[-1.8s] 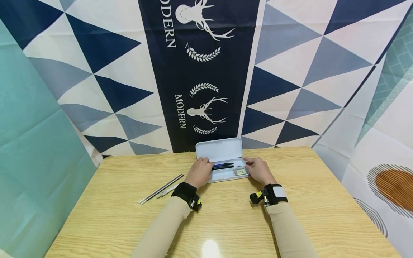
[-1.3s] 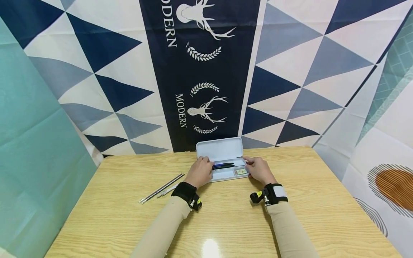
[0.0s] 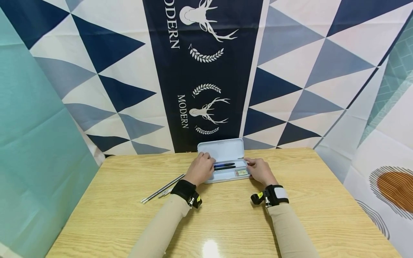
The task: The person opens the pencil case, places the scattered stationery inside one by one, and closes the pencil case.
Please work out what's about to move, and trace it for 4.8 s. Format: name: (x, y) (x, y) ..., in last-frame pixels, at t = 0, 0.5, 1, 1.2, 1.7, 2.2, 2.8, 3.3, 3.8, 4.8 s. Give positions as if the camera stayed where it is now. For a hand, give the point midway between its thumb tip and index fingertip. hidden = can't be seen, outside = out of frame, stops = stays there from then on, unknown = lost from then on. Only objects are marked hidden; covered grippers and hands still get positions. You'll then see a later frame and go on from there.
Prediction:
left hand: (220, 163) (216, 167) (208, 169) (204, 172) (197, 176) (188, 181) (182, 186) (175, 192) stops

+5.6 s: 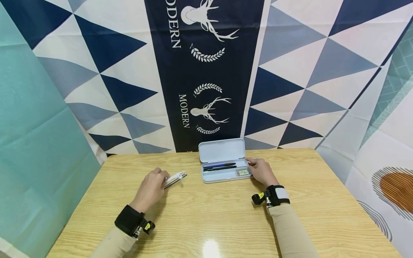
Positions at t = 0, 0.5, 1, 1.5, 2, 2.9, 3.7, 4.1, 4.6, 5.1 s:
white drawing compass: (171, 179) (172, 179) (177, 177) (185, 173) (192, 170) (204, 169) (212, 168) (214, 169) stops
left hand: (173, 181) (175, 181) (180, 177) (189, 174) (196, 171) (208, 169) (216, 168) (217, 169) stops

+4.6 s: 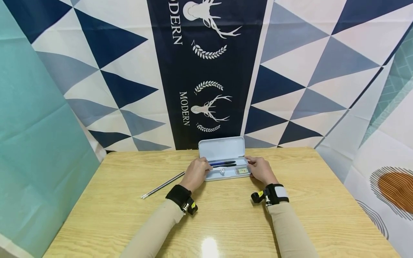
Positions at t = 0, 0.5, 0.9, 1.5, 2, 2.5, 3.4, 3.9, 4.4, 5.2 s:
left hand: (218, 169) (218, 169) (218, 170) (220, 172) (217, 175) (215, 174) (220, 173) (221, 172) (208, 174) (190, 178)

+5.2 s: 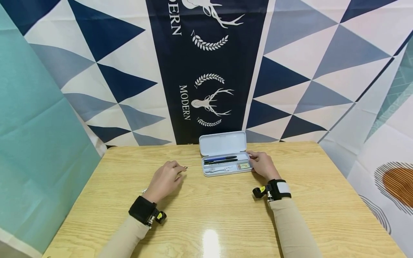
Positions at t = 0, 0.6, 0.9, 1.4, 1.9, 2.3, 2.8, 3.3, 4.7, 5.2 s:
yellow pencil: (165, 178) (165, 178) (165, 178) (165, 178) (164, 178) (164, 178) (163, 178) (162, 176) (171, 163) (178, 161)
left hand: (190, 174) (178, 173) (171, 179) (164, 183) (163, 184) (162, 184) (163, 183) (164, 180) (171, 166) (178, 164)

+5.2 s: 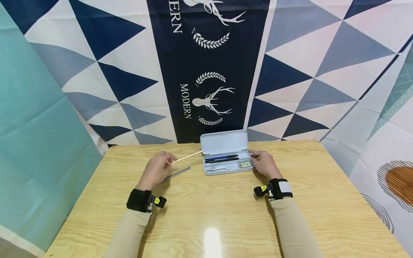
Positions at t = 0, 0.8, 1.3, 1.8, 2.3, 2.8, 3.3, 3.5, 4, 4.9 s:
yellow pencil: (179, 160) (197, 157) (208, 157) (215, 157) (220, 157) (223, 159) (225, 160) stops
left hand: (179, 163) (196, 160) (204, 160) (211, 160) (217, 159) (222, 160) (223, 161) (224, 161) (224, 161) (227, 162)

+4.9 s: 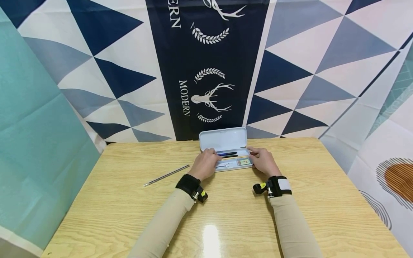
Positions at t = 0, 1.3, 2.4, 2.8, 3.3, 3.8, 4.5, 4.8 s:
left hand: (226, 160) (228, 157) (205, 161) (199, 162) (188, 163) (175, 168) (164, 174) (162, 177)

